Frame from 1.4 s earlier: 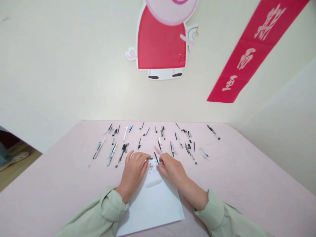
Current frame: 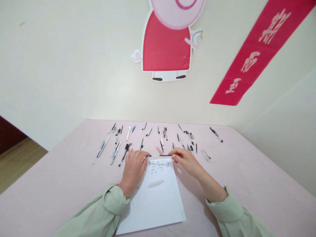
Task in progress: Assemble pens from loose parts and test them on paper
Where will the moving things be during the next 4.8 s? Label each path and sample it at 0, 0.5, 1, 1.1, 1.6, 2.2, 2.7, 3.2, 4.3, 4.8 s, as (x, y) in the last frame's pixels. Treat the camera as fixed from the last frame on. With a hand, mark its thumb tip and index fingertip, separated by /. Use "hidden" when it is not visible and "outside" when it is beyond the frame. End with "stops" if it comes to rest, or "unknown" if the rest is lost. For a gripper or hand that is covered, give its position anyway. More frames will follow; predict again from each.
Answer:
clear click pen barrel: (147, 156) (148, 158) (151, 162) (151, 162) (151, 166) (151, 163) (152, 162) (153, 165) (147, 156) hidden
black ink refill: (166, 155) (165, 158) (160, 162) (160, 162) (161, 164) (164, 160) (165, 161) (163, 164) (154, 154) (153, 155)
translucent pen grip section: (156, 184) (156, 184) (156, 184) (156, 184) (156, 184) (156, 184) (156, 184) (156, 184) (171, 156) (161, 168)
left hand: (145, 159)/(150, 157) (148, 160)/(152, 159) (152, 164)/(156, 163) (152, 164)/(156, 163) (154, 166)/(156, 165) (154, 165)/(155, 157) (154, 165)/(156, 159) (153, 165)/(157, 164) (147, 157)/(150, 156) (146, 157)/(149, 156)
right hand: (174, 156)/(170, 156) (172, 160)/(168, 159) (167, 164)/(163, 163) (166, 164)/(163, 163) (163, 167)/(158, 165) (166, 161)/(163, 162) (165, 162)/(163, 162) (162, 165)/(160, 161) (174, 157)/(172, 157) (166, 168)/(164, 168)

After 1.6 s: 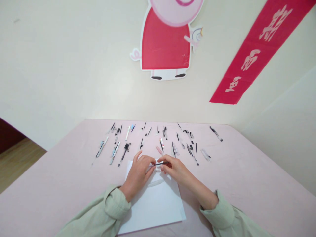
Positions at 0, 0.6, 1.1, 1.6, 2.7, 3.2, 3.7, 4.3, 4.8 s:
clear click pen barrel: (151, 166) (150, 162) (151, 162) (153, 165) (146, 156) hidden hidden hidden (142, 160)
black ink refill: (160, 164) (164, 160) (164, 160) (163, 163) (154, 154) (152, 154) (153, 154) (151, 152) (150, 157)
translucent pen grip section: (156, 183) (156, 183) (156, 183) (156, 183) (170, 156) (160, 168) (157, 176) stops
small metal spring: hidden hidden hidden hidden (136, 187) (136, 187) (136, 187) (152, 167) (164, 153)
left hand: (154, 166)/(156, 165) (153, 165)/(154, 156) (153, 165)/(156, 159) (153, 165)/(156, 164) (146, 157)/(149, 156) (146, 157)/(148, 155) (146, 157)/(149, 155) (143, 156)/(146, 154) (143, 160)/(146, 159)
right hand: (162, 167)/(157, 164) (165, 161)/(162, 162) (165, 161)/(162, 162) (162, 164)/(159, 160) (174, 156)/(172, 157) (166, 168)/(164, 168) (157, 177)/(154, 174) (137, 182)/(135, 182) (168, 155)/(165, 154)

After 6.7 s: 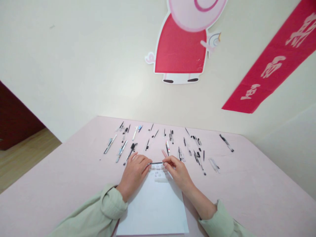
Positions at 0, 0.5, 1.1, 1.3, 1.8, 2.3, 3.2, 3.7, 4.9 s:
translucent pen grip section: (162, 180) (162, 180) (169, 170) (172, 161) (169, 162) (168, 164) (162, 169) (163, 168) (165, 168)
right hand: (166, 164)/(163, 164) (173, 163)/(172, 166) (170, 171)/(168, 169) (177, 163)/(174, 162) (175, 164)/(172, 163) (172, 165)/(169, 164) (166, 170)/(163, 169) (165, 170)/(161, 166) (167, 168)/(169, 170)

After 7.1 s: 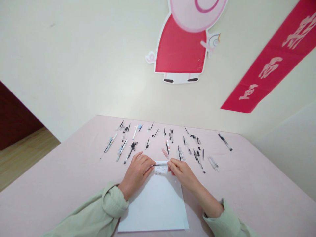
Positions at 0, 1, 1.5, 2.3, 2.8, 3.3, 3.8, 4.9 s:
clear click pen barrel: (157, 165) (157, 165) (158, 165) (161, 180) (189, 160) (189, 160) (180, 162) (189, 172)
translucent pen grip section: (166, 165) (167, 163) (168, 163) (161, 197) (183, 173) (183, 172) hidden hidden
left hand: (153, 166)/(156, 166) (154, 167)/(155, 167) (154, 167)/(156, 167) (165, 174)/(160, 180) (159, 171)/(160, 178) (159, 173)/(160, 180) (163, 197)/(169, 192) (162, 196)/(170, 187)
right hand: (168, 162)/(171, 173) (170, 160)/(173, 169) (170, 159)/(173, 170) (160, 169)/(158, 171) (195, 143)/(192, 156) (196, 144)/(192, 155) (174, 157)/(171, 161) (176, 169)/(178, 173)

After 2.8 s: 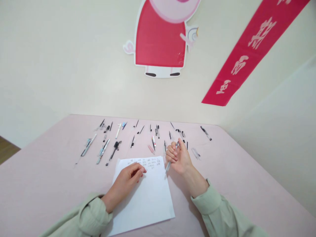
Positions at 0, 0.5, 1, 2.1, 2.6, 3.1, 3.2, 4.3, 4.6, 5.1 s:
clear click pen barrel: (173, 153) (173, 154) (164, 157) (174, 165) stops
left hand: (144, 169)/(145, 175) (144, 171)/(146, 177) (149, 194)/(156, 188) (149, 193)/(157, 182) stops
right hand: (178, 137)/(176, 149) (179, 138)/(176, 149) (159, 153)/(156, 157) (162, 164)/(164, 167) stops

